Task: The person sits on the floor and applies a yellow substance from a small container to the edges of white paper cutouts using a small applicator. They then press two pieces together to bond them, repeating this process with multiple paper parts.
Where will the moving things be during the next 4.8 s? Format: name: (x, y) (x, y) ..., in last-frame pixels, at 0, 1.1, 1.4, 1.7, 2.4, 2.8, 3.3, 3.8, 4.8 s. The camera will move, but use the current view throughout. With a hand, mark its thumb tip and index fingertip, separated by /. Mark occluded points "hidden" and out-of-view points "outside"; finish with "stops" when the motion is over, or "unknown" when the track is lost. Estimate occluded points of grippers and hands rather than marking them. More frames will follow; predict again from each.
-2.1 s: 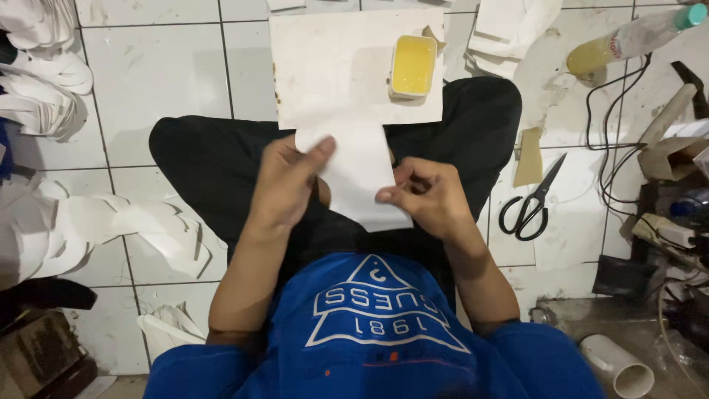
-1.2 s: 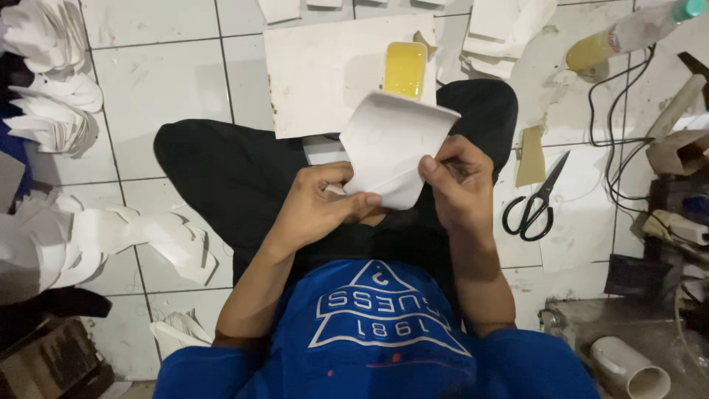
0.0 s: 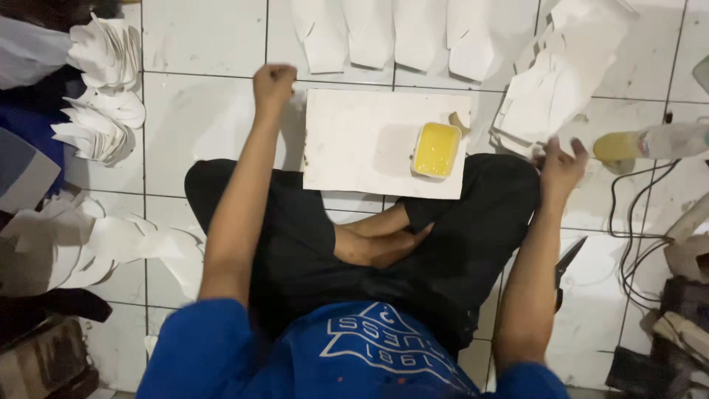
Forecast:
white leaf-shaped cutout: (321, 20) outside (269, 7) (429, 155) (520, 192) (513, 195) (459, 239) (443, 277) (450, 304)
white wavy cutout: (319, 39) (319, 39) (319, 39) (319, 39) outside (275, 43) (346, 236) (366, 287) (384, 294)
left hand: (292, 69)/(290, 69) (305, 28)/(287, 22) (274, 9)/(277, 11) (398, 194)/(403, 175) (323, 37)/(307, 22) (277, 49)/(268, 2) (340, 227)/(348, 194) (355, 309)/(378, 274) (377, 345)/(390, 324)
right hand: (547, 140)/(562, 141) (556, 166)/(573, 157) (563, 171)/(576, 165) (449, 167)/(426, 128) (513, 186)/(511, 196) (496, 205)/(494, 189) (436, 245)/(442, 232) (410, 291)/(437, 275) (413, 297)/(437, 311)

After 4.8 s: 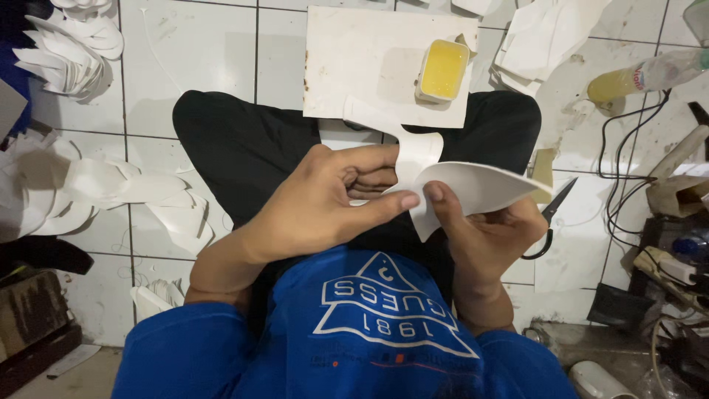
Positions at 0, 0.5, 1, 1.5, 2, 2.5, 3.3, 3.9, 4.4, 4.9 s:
white leaf-shaped cutout: (471, 191) (438, 205) (421, 208) (402, 210) (394, 207) (394, 197) (387, 193) (428, 138) (424, 142) (431, 140)
white wavy cutout: (414, 155) (416, 140) (426, 142) (430, 148) (415, 146) (417, 139) (402, 139) (405, 125) (386, 139) (396, 143)
left hand: (412, 197)/(422, 182) (400, 200)/(400, 164) (403, 209)/(387, 183) (398, 203)/(374, 189) (399, 190)/(383, 178) (404, 185)/(397, 171) (408, 178)/(387, 145) (387, 153)/(374, 171) (391, 147)/(376, 174) (404, 160)/(389, 161)
right hand: (435, 182)/(458, 197) (412, 207)/(415, 196) (409, 206)/(415, 206) (411, 211)/(416, 207) (409, 206)/(419, 201) (408, 196)/(415, 196) (408, 188)/(418, 179) (487, 132)/(443, 142) (412, 133)/(419, 113) (412, 148)/(437, 115)

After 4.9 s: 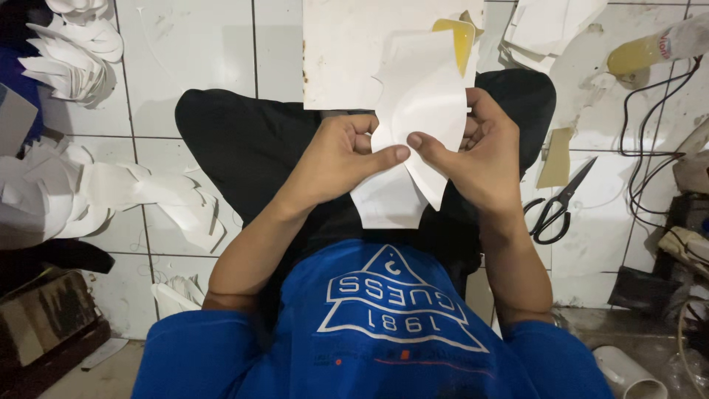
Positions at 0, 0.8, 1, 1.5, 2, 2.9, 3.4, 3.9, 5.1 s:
white leaf-shaped cutout: (434, 127) (409, 108) (405, 103) (437, 96) (434, 124) (419, 168) (431, 117) (389, 103) outside
white wavy cutout: (397, 133) (380, 147) (377, 143) (396, 120) (416, 93) (446, 117) (403, 110) (373, 137) outside
left hand: (407, 150)/(391, 152) (387, 111)/(377, 117) (385, 108)/(377, 107) (403, 131)/(398, 123) (404, 155)/(394, 161) (382, 165)/(359, 157) (417, 156)/(395, 155) (394, 118)/(377, 117) (323, 66)/(322, 59)
right hand: (415, 137)/(440, 101) (419, 161)/(426, 127) (415, 158)/(421, 154) (410, 168)/(423, 142) (406, 176)/(415, 139) (476, 117)/(457, 100) (411, 105)/(426, 90) (397, 148)/(404, 139) outside

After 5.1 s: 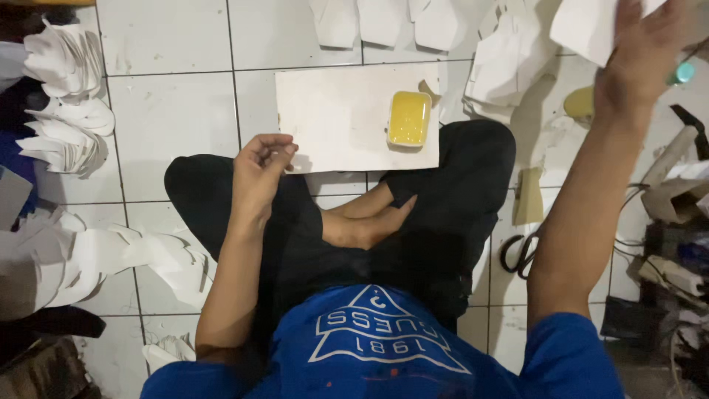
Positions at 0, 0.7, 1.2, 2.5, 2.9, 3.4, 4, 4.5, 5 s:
white leaf-shaped cutout: (604, 20) (528, 50) stops
white wavy cutout: (585, 28) (516, 57) stops
white leaf-shaped cutout: (335, 13) outside outside (527, 132) (440, 189) (423, 248) (416, 269) (412, 268) (390, 297)
white wavy cutout: (336, 31) (336, 31) (336, 31) outside (329, 172) (343, 212) (358, 227) (361, 228) (369, 222)
left hand: (292, 147)/(291, 141) (325, 11)/outside outside outside (325, 184)/(322, 134) (329, 262)/(338, 222) (333, 292)/(350, 273) (333, 291)/(350, 269) (342, 292)/(349, 258)
right hand: outside (521, 108)/(539, 100) (547, 74)/(550, 73) (523, 134)/(514, 140) (426, 186)/(441, 166) (398, 256)/(428, 236) (389, 271)/(419, 272) (382, 271)/(414, 268) (371, 278)/(388, 269)

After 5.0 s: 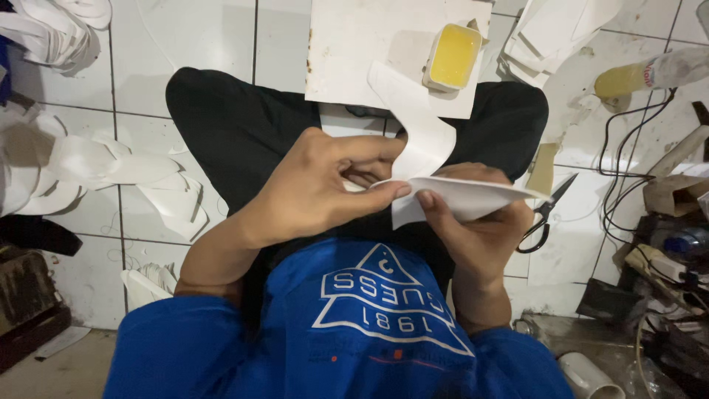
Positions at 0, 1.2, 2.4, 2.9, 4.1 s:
white leaf-shaped cutout: (460, 198) (398, 202) (403, 192) (398, 192) (430, 130)
white wavy cutout: (424, 135) (431, 133) (426, 137) (426, 138) (394, 127)
left hand: (405, 189)/(416, 155) (403, 195)/(372, 177) (407, 184)/(398, 165) (412, 179)/(396, 158) (400, 131)/(377, 159)
right hand: (424, 191)/(443, 183) (413, 197)/(418, 205) (418, 191)/(428, 194) (419, 197)/(431, 167) (423, 125)/(423, 88)

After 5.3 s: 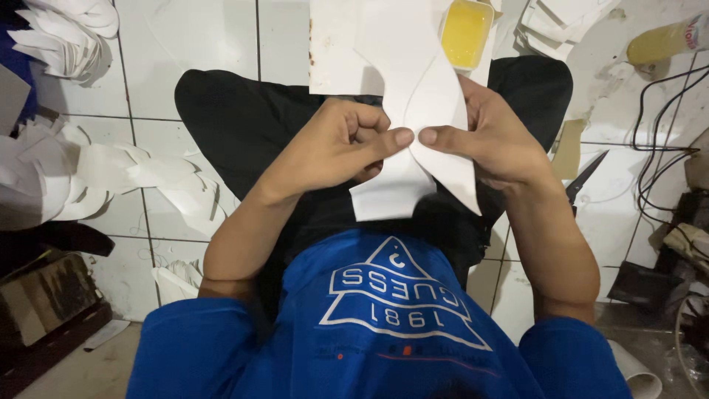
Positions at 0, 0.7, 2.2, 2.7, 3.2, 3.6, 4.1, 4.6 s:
white leaf-shaped cutout: (440, 127) (437, 100) (417, 91) (452, 93) (460, 121) (459, 120) (452, 138) (432, 144)
white wavy cutout: (397, 116) (392, 140) (388, 141) (404, 95) (434, 84) (437, 79) (478, 66) (461, 81)
left hand: (411, 137)/(383, 165) (404, 109)/(356, 136) (408, 99)/(398, 100) (409, 121)/(399, 123) (423, 150)/(397, 149) (417, 149)/(400, 144) (410, 146)/(399, 135) (404, 147)/(386, 141)
right hand: (421, 137)/(412, 87) (428, 145)/(454, 97) (425, 145)/(429, 140) (418, 141)/(425, 131) (433, 128)/(433, 113) (426, 132)/(435, 106) (421, 139)/(447, 121) (468, 110)/(483, 99)

